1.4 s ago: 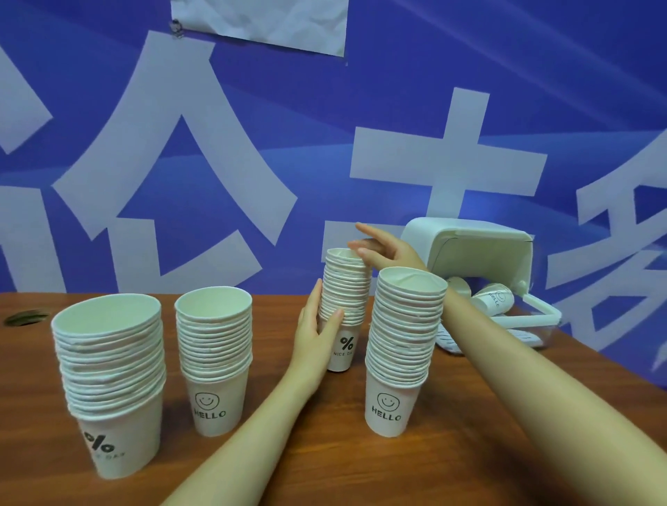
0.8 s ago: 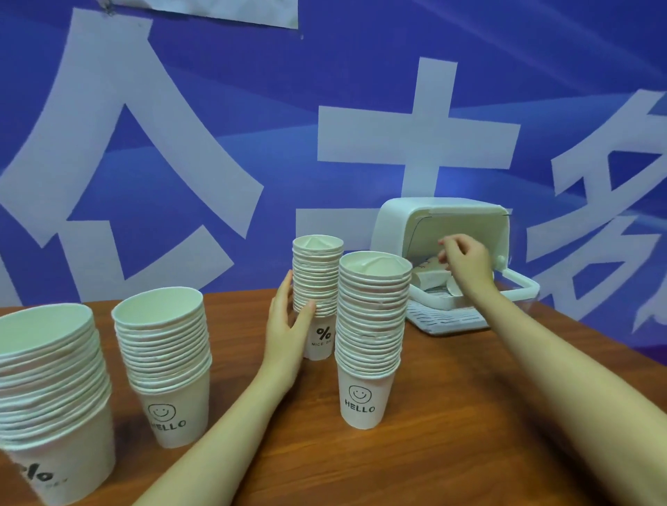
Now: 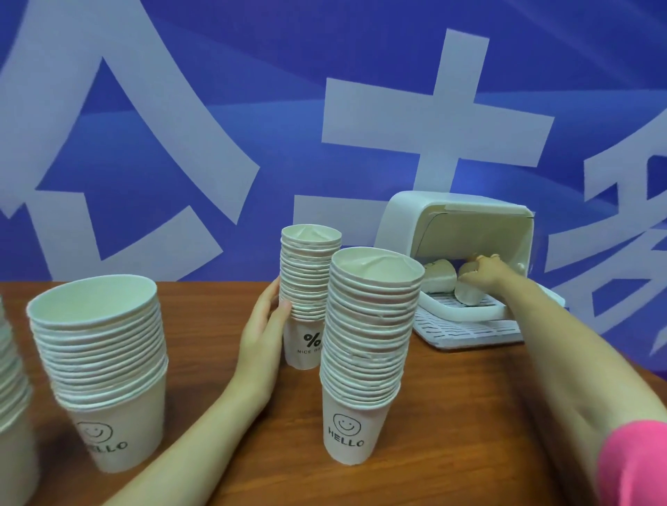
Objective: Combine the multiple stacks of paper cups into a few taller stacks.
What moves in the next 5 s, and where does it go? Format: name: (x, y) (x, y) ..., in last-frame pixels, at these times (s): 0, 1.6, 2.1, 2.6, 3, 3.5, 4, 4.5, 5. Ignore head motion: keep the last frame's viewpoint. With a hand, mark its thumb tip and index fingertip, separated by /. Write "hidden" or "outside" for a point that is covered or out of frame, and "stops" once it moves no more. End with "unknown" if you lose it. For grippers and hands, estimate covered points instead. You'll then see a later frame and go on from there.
stack of paper cups with % print: (12, 417) (12, 417) outside outside outside (488, 375) (430, 342) (455, 350) (483, 356)
few nested white paper cups: (438, 276) hidden hidden hidden hidden hidden (426, 279) (463, 274) (559, 257)
left hand: (288, 296)/(289, 272) outside outside outside outside/(240, 383) (563, 365)/(485, 278) (466, 314)/(405, 269) (499, 326)/(444, 272) (519, 340)/(477, 276)
right hand: (463, 277)/(468, 272) (89, 94)/(169, 112) outside outside (535, 379)/(510, 298) (531, 285)/(529, 273) (437, 296)/(432, 268) (455, 272)/(456, 259) (579, 229)/(555, 204)

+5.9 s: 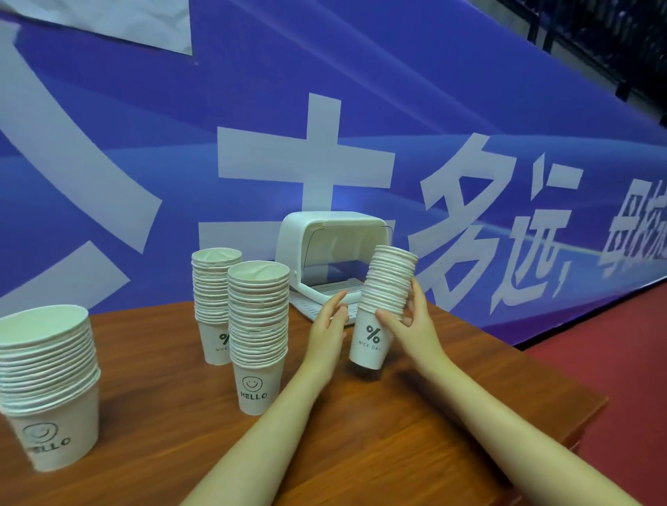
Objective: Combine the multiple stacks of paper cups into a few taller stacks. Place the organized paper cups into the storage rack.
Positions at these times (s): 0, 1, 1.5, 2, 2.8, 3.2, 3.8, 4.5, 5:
stack of paper cups with % print: (381, 307) (375, 298) (377, 295) (350, 251) (329, 263) (327, 262) (341, 265) (383, 257) (309, 398)
left hand: (345, 305)/(350, 287) (356, 286)/(361, 273) (328, 289)/(328, 270) (323, 296)/(309, 283) (321, 295)/(308, 283) (322, 295)/(308, 282) (322, 295)/(308, 282) (344, 264)/(338, 245) (287, 360)/(275, 305)
right hand: (375, 311)/(398, 273) (369, 309)/(384, 268) (372, 292)/(401, 252) (341, 250)/(376, 224) (319, 264)/(333, 249) (322, 274)/(328, 261) (338, 283)/(345, 261) (382, 272)/(389, 252) (324, 397)/(338, 340)

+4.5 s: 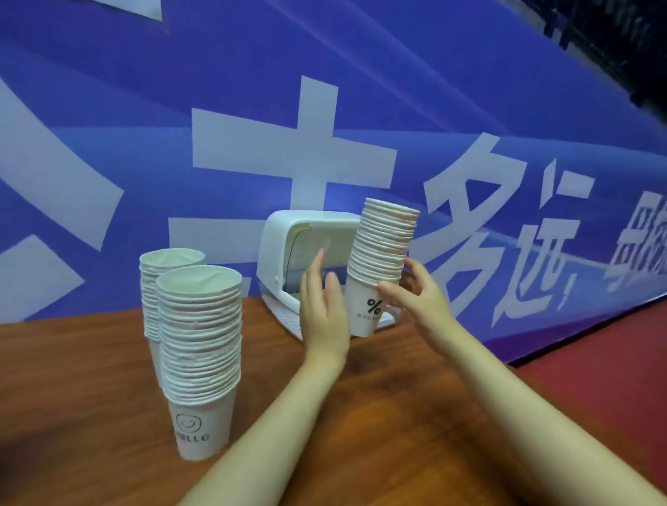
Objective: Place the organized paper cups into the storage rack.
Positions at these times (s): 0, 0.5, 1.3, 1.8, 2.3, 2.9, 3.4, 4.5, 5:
stack of paper cups with % print: (377, 267) (256, 464) outside outside outside outside outside outside outside
left hand: (329, 274)/(324, 250) (214, 431)/(212, 338) outside outside outside outside outside outside outside
right hand: (375, 285)/(385, 260) (275, 479)/(300, 392) outside outside outside outside outside outside outside

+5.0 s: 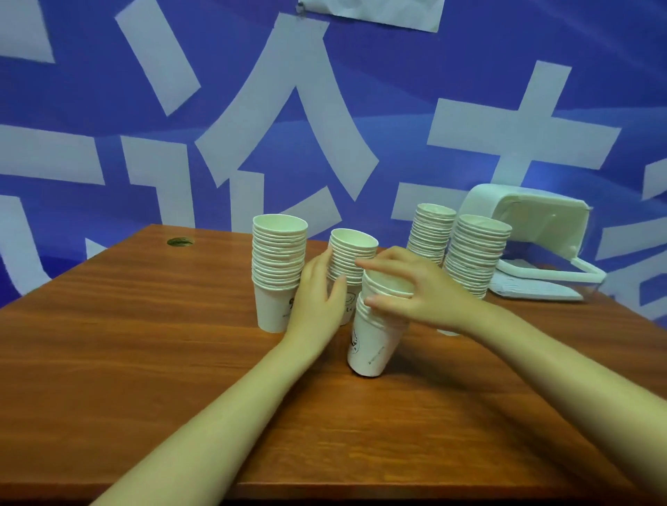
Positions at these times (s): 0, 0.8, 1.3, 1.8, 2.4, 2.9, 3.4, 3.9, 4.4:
stack of paper cups with blue round logo: (376, 336) (376, 336) (376, 336) (376, 336) (376, 336) (381, 321) (401, 298) stops
short bunch of paper cups with blue emblem: hidden (477, 231) (496, 241) (540, 177) (428, 232) (387, 286) hidden hidden hidden
left hand: (341, 274)/(337, 241) (463, 258)/(479, 233) (495, 270)/(471, 237) (486, 272)/(457, 238) (365, 233)/(386, 219) (364, 276)/(380, 264) (416, 278)/(397, 250) (420, 279)/(401, 250) (418, 279)/(403, 250)
right hand: (367, 296)/(352, 261) (459, 232)/(466, 215) (486, 239)/(478, 218) (564, 149)/(560, 131) (454, 204)/(447, 182) (407, 225)/(379, 218) (413, 217)/(421, 200) (418, 209)/(428, 202) (416, 210)/(423, 196)

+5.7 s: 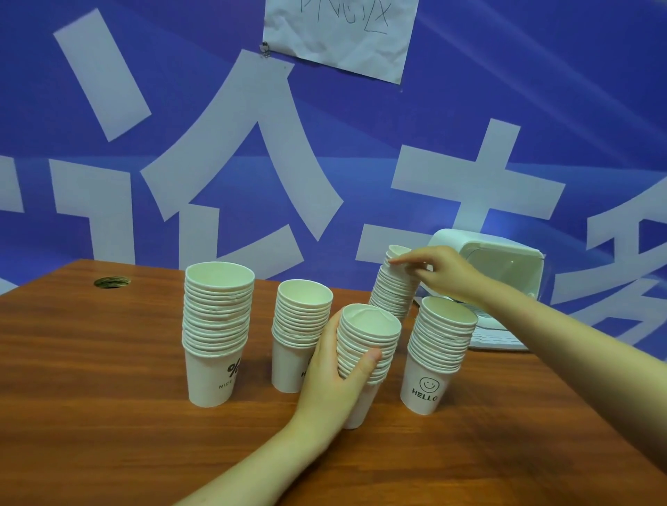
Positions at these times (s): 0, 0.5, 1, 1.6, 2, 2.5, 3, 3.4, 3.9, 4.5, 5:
stack of paper cups with % print: (216, 333) (216, 333) (216, 333) (216, 333) (216, 333) (216, 333) (216, 339) (214, 338) (318, 276) (544, 330) (511, 276)
stack of paper cups with blue round logo: (364, 363) (364, 363) (362, 369) (362, 369) (362, 369) (362, 369) (362, 369) (364, 362) (494, 332) (633, 391) (568, 343)
paper cups with panda print: (399, 258) (401, 258) (401, 257) (419, 241) (457, 216) (390, 289) (374, 313) hidden hidden hidden hidden
left hand: (378, 347)/(362, 309) (380, 347)/(343, 294) (378, 219)/(375, 202) (419, 248)/(415, 247) (400, 248)/(389, 252) (312, 229)/(324, 205) (245, 323)/(204, 258) (238, 339)/(211, 297) (349, 277)/(291, 198) (572, 316)/(517, 269) (532, 277)/(500, 239)
right hand: (414, 270)/(391, 262) (418, 267)/(396, 248) (417, 254)/(411, 244) (436, 237)/(430, 229) (491, 211)/(484, 196) (413, 273)/(401, 255) (387, 341)/(372, 304) (338, 364)/(394, 293) (490, 337)/(518, 262) (628, 374)/(651, 351) (568, 329)/(597, 317)

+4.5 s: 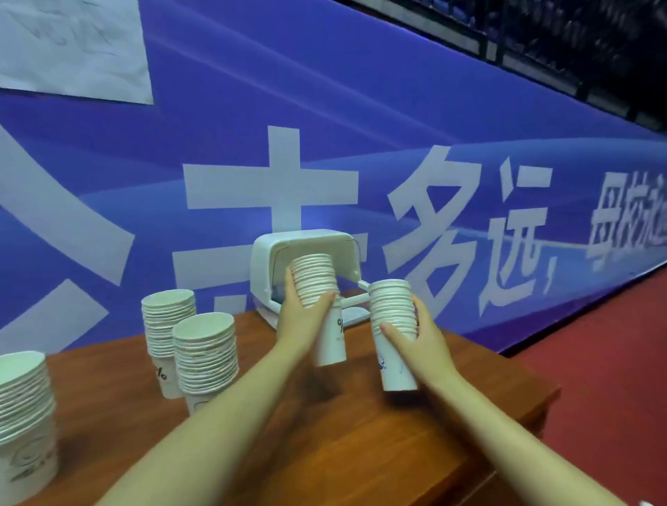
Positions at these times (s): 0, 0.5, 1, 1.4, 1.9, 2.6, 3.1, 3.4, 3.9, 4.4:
stack of paper cups with % print: (320, 308) (313, 264) (302, 279) (297, 280) (298, 274) (294, 280) stops
stack of paper cups with blue round logo: (395, 334) (370, 307) (365, 306) (361, 307) (365, 310) (373, 290) (338, 264) (334, 275) (323, 275) (321, 278)
left hand: (333, 289)/(289, 261) (328, 260)/(294, 234) (315, 278)/(289, 263) (310, 276)/(282, 266) (309, 274)/(275, 259) (299, 308)/(275, 287) (290, 312)/(280, 300) stops
right hand: (378, 324)/(401, 296) (361, 297)/(384, 278) (358, 298)/(377, 275) (350, 306)/(378, 273) (357, 303)/(378, 279) (368, 287)/(376, 274) (324, 263)/(344, 254) (322, 278)/(338, 264) (310, 275)/(328, 264) (316, 273)/(328, 263)

